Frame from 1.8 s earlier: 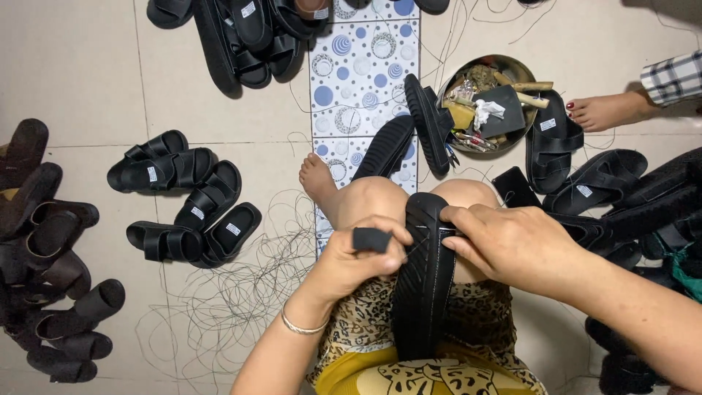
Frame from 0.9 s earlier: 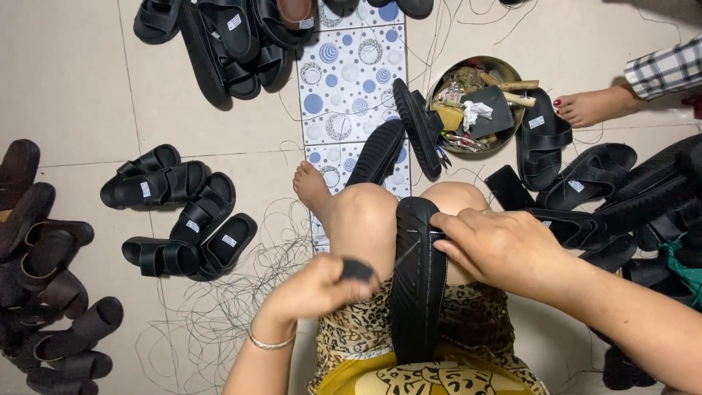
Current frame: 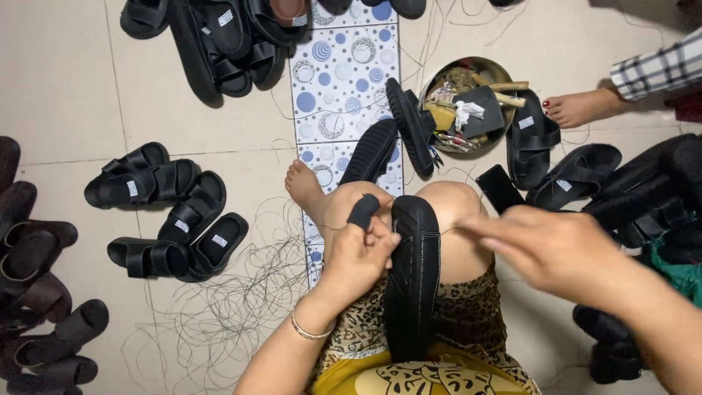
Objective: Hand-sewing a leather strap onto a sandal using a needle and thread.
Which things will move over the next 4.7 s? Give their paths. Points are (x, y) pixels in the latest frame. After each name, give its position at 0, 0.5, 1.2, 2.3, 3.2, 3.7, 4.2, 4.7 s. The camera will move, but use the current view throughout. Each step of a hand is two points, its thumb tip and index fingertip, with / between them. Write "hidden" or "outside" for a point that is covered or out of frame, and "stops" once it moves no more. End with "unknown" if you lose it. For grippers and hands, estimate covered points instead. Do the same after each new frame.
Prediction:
wooden-handled sewing awl: (463, 227) (443, 237) hidden hidden hidden hidden (447, 240) (439, 244)
dark sewing thread: (333, 227) (346, 234) (345, 235) (391, 229) (408, 189) (378, 202) (474, 210) (474, 210)
left hand: (394, 239)/(391, 202) (411, 249)/(404, 210) (415, 255)/(414, 200) (384, 239)/(385, 219) (411, 150)/(418, 129) (344, 124)/(358, 138) (402, 253)/(401, 189) (418, 274)/(418, 201)
right hand: (496, 242)/(473, 218) (473, 252)/(447, 227) (444, 243)/(440, 223) (456, 242)/(451, 231) (460, 282)/(453, 282) (474, 213)/(464, 233) (475, 265)/(451, 235) (479, 270)/(443, 241)

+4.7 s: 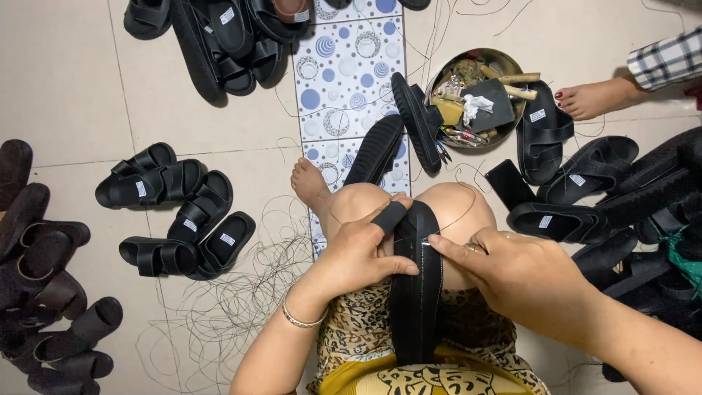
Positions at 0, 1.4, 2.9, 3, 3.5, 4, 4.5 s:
wooden-handled sewing awl: (434, 244) (473, 245) (485, 278) (492, 275) hidden hidden hidden
dark sewing thread: (466, 208) (373, 223) (396, 192) (399, 190) (369, 200) (439, 224) (343, 214)
left hand: (415, 275)/(412, 201) (356, 217)/(339, 177) (394, 152)/(396, 135) (386, 130)/(395, 116) (308, 126)/(321, 135) (310, 211)/(312, 199) (311, 205)/(314, 196)
right hand: (476, 268)/(438, 241) (463, 260)/(454, 244) (464, 282)/(458, 283) (459, 279)/(449, 284) (486, 215)/(478, 245) (490, 146)/(490, 147) (468, 141)/(467, 139)

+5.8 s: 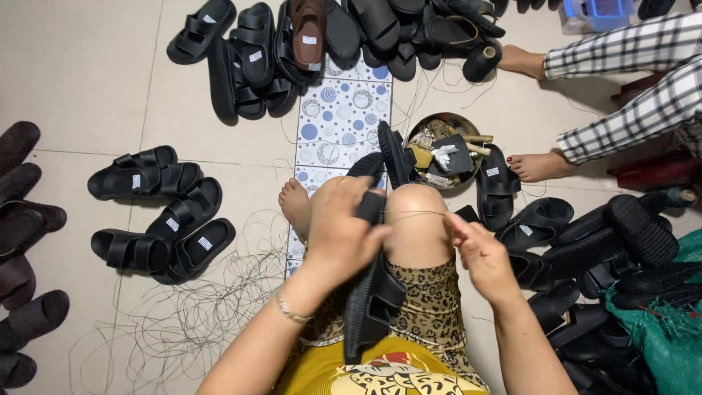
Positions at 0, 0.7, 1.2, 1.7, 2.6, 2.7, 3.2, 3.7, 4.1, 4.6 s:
black sandal with two straps: (371, 294) (372, 288) (362, 270) (373, 276) (373, 273) (373, 273) (390, 262) (269, 245) (171, 223) (202, 210)
wooden-handled sewing awl: hidden hidden hidden hidden (474, 200) (470, 197) (477, 226) (484, 252) (475, 246) hidden
red and blue thread snips: hidden (388, 218) (390, 212) (415, 204) (381, 210) (384, 218) (451, 183) (474, 219) (467, 212) (466, 189)
dark sewing thread: (419, 213) (365, 217) (353, 211) (341, 198) (352, 213) (341, 197) (317, 251) hidden hidden hidden
left hand: (387, 227)/(368, 216) (355, 194)/(365, 207) (332, 179)/(346, 185) (366, 232)/(347, 248) (327, 204)/(340, 215) (339, 210)/(351, 223) (413, 339)/(373, 262) (261, 279)/(284, 274) (168, 249)/(193, 235) (336, 301)/(343, 308)
right hand: (466, 235)/(448, 213) (390, 228)/(400, 206) (390, 220)/(396, 208) (413, 210)/(413, 201) (392, 208)/(400, 198) (396, 203)/(401, 197) (460, 196)/(454, 187) (481, 213)/(470, 213) (475, 211)/(467, 210) (468, 180)/(464, 184)

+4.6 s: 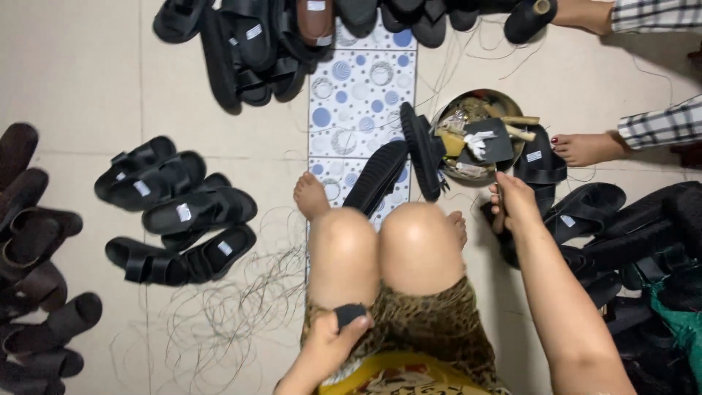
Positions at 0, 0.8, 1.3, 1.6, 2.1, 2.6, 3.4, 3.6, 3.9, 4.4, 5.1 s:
black sandal with white stitching: (422, 150) (429, 142) (466, 204) (401, 275) (413, 253) (409, 247) (415, 255) (410, 252) (407, 246) (406, 246) (425, 279)
wooden-handled sewing awl: hidden hidden hidden hidden hidden (431, 299) (434, 315) hidden hidden hidden (478, 339)
red and blue thread snips: (499, 184) hidden hidden hidden (444, 179) stops
left hand: (357, 323)/(364, 329) (342, 310)/(353, 319) (338, 292)/(354, 300) (325, 293)/(341, 294) (394, 320)/(386, 266) (410, 331)/(394, 253) (417, 344)/(401, 265) (418, 338)/(398, 265) (423, 327)/(394, 264) (421, 329)/(388, 254) (378, 357)/(383, 339)
right hand: (501, 175)/(496, 177) (426, 188)/(442, 188) (488, 271)/(471, 245) (417, 305)/(406, 291) (468, 328)/(442, 290) (459, 317)/(425, 301) (474, 330)/(439, 318) (476, 338)/(436, 309) (465, 340)/(434, 302) (423, 305)/(420, 301) (565, 275)/(538, 293)

